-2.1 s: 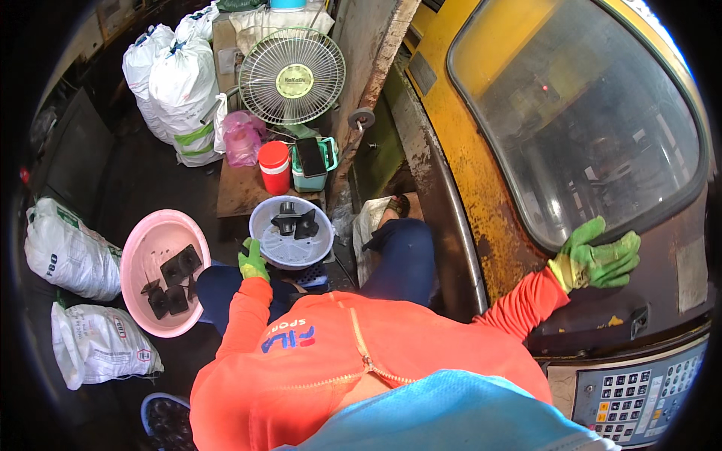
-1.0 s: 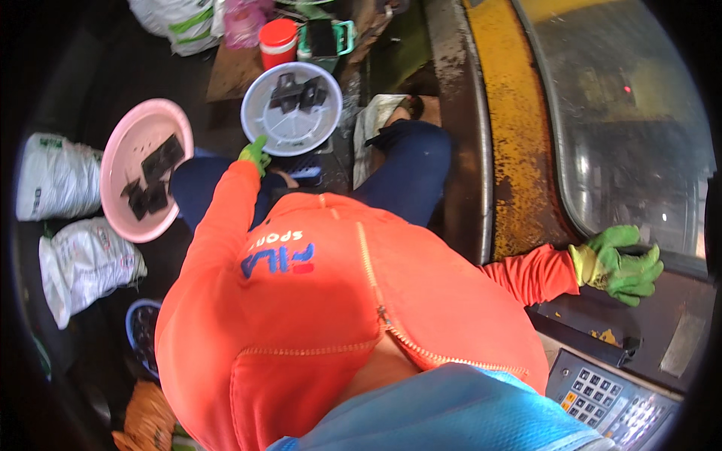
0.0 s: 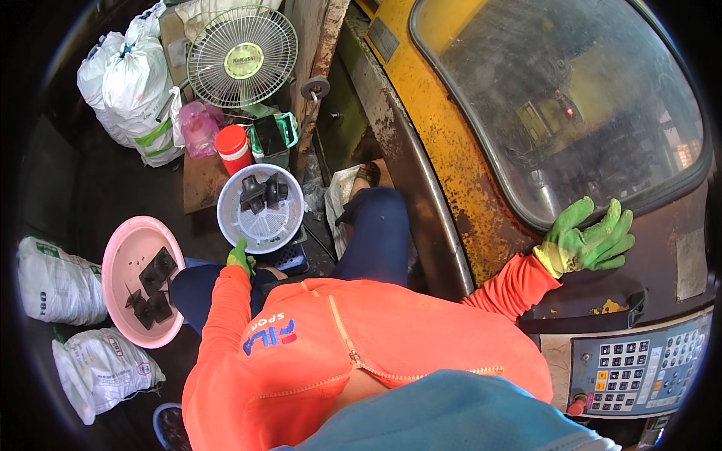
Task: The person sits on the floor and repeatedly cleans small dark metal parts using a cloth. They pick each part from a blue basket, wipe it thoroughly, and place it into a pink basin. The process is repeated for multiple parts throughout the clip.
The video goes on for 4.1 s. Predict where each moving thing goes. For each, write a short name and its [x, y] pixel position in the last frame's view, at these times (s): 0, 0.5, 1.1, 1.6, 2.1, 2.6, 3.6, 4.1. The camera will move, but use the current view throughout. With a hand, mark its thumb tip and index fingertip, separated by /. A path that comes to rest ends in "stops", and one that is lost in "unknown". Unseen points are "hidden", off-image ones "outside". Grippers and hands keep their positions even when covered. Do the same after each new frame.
black square-flanged horn part: [253, 194] [253, 194] [253, 194] [254, 195] [256, 196] [258, 190] [286, 173] [288, 167]
small dark-handled trimming knife: hidden hidden hidden [269, 185] [316, 160] [307, 166] hidden hidden
left hand: [242, 238]/[247, 245] [242, 238]/[246, 244] [218, 230]/[226, 232] [264, 178]/[282, 187] [255, 187]/[245, 181] [266, 179]/[253, 174] [291, 185]/[281, 149] [304, 166]/[281, 147]
right hand: [589, 201]/[613, 206] [588, 198]/[610, 205] [598, 206]/[623, 214] [278, 178]/[269, 179] [317, 132]/[313, 136] [299, 142]/[294, 142] [276, 187]/[270, 165] [285, 164]/[280, 156]

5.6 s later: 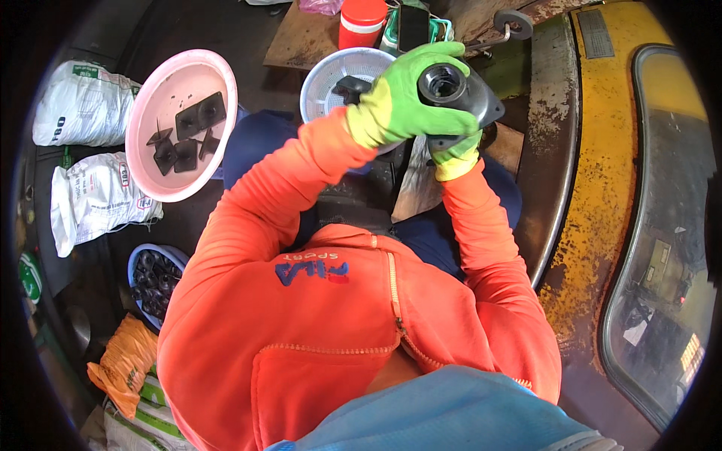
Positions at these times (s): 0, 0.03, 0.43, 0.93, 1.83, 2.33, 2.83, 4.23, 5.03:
black square-flanged horn part: [456, 99] [457, 100] [439, 112] [426, 126] [443, 108] [436, 123] [423, 152] [385, 42] [442, 76]
left hand: [454, 120]/[467, 68] [459, 119]/[466, 70] [452, 135]/[466, 95] [421, 168]/[460, 140] [454, 129]/[464, 87] [437, 154]/[464, 115] [412, 177]/[463, 151] [436, 72]/[440, 36] [406, 35]/[431, 38]
right hand: [415, 100]/[430, 68] [416, 98]/[433, 68] [396, 139]/[413, 82] [399, 153]/[402, 107] [406, 109]/[417, 72] [401, 145]/[407, 102] [398, 165]/[396, 130] [458, 99]/[427, 99] [470, 80]/[452, 70]

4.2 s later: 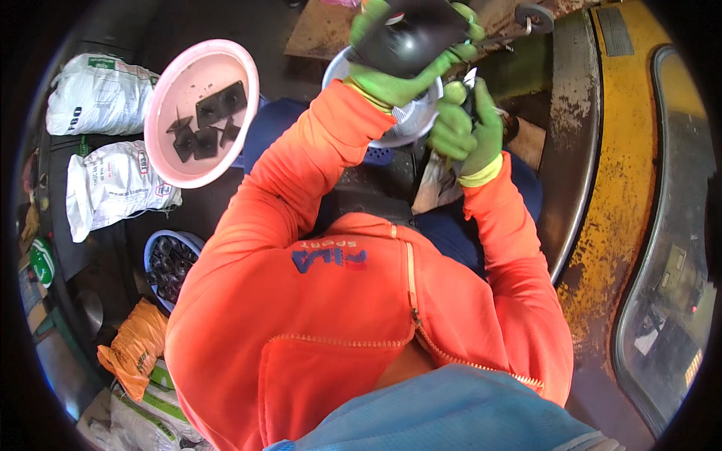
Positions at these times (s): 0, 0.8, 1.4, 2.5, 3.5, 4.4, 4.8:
black square-flanged horn part: [408, 36] [465, 71] [419, 66] [434, 58] [419, 73] [415, 61] [427, 58]
small dark-handled trimming knife: [469, 95] hidden hidden [446, 104] hidden [437, 85] [437, 91]
left hand: [460, 67]/[463, 31] [428, 30]/[453, 33] [411, 31]/[446, 42] [444, 88]/[434, 5] [417, 37]/[456, 46] [408, 51]/[443, 4] [422, 74]/outside
right hand: [481, 94]/[451, 94] [492, 76]/[474, 66] [466, 84]/[464, 62] [457, 98]/[429, 99] [479, 79]/[473, 62] [438, 100]/[431, 81] [443, 100]/[424, 88]

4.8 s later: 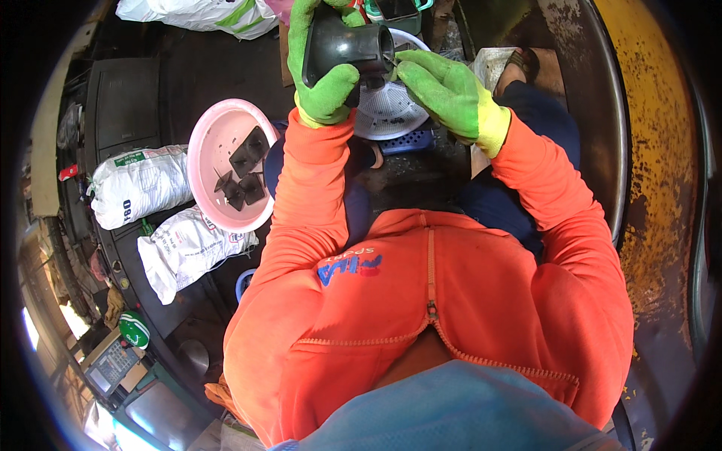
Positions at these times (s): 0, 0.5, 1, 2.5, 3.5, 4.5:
black square-flanged horn part: [344, 51] [352, 50] [232, 148] hidden hidden hidden
black square-flanged horn part: hidden hidden [372, 75] [372, 75] [390, 24] [418, 40]
small dark-handled trimming knife: [395, 68] [414, 68] [408, 50] [410, 39] [450, 24] hidden
left hand: [346, 70]/outside [379, 74]/outside [191, 168]/[200, 131] [242, 199]/[238, 190] [352, 44]/[366, 15] [427, 48]/[391, 22]
right hand: [402, 73]/[384, 70] [424, 43]/[398, 67] [399, 30]/[391, 46] [409, 46]/[406, 43] [438, 21]/[429, 18] [426, 45]/[403, 24]

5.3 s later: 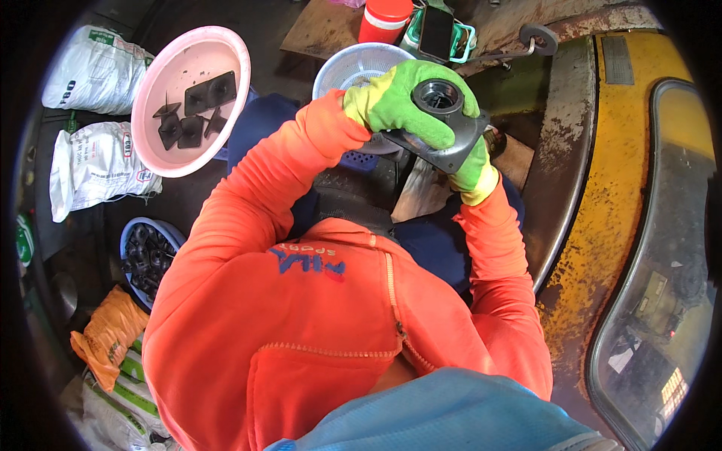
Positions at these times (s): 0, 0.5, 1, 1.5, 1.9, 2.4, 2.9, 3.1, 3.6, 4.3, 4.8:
black square-flanged horn part: [439, 120] [469, 96] [453, 115] [465, 103] [458, 104] [449, 127] [431, 151] [458, 103] [459, 109] [443, 132] [460, 113]
left hand: [436, 144]/[469, 110] [468, 127]/[477, 64] [461, 128]/[471, 91] [485, 118]/[464, 74] [469, 120]/[465, 79] [438, 158]/[470, 120] [417, 163]/[471, 140] [461, 132]/[478, 79] [473, 129]/[464, 82] [452, 155]/[475, 115] [449, 141]/[493, 92]
right hand: [410, 138]/[415, 101] [433, 103]/[450, 73] [416, 120]/[426, 92] [455, 100]/[450, 78] [418, 115]/[428, 82] [413, 142]/[426, 103] [394, 158]/[406, 110] [424, 105]/[435, 78] [464, 116]/[454, 85] [412, 146]/[419, 108] [430, 120]/[436, 91]

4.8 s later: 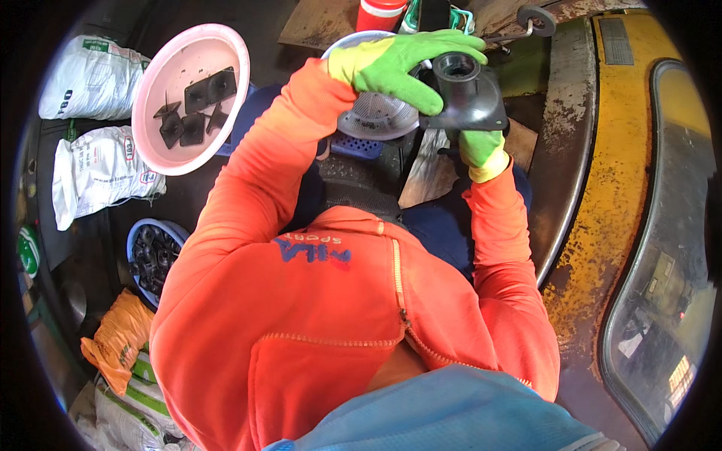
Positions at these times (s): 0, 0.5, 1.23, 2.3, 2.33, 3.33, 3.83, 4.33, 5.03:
black square-flanged horn part: [463, 92] [459, 103] [474, 93] [427, 174] [427, 169] [454, 73] [402, 32] [464, 72] [428, 81]
small dark-handled trimming knife: hidden hidden hidden hidden hidden [494, 92] [478, 87] [514, 95] hidden
left hand: [453, 120]/[494, 71] [464, 131]/[481, 82] [451, 114]/[492, 53] [415, 191]/[460, 169] [414, 191]/[459, 170] [459, 93]/[458, 46] [441, 75]/[445, 47] [447, 100]/[464, 68] [445, 98]/[449, 60]
right hand: [433, 102]/[438, 74] [427, 103]/[437, 66] [419, 104]/[439, 61] [410, 169]/[405, 139] [407, 168]/[402, 140] [482, 81]/[469, 69] [488, 83]/[481, 67] [492, 83]/[488, 74] [442, 95]/[442, 75]

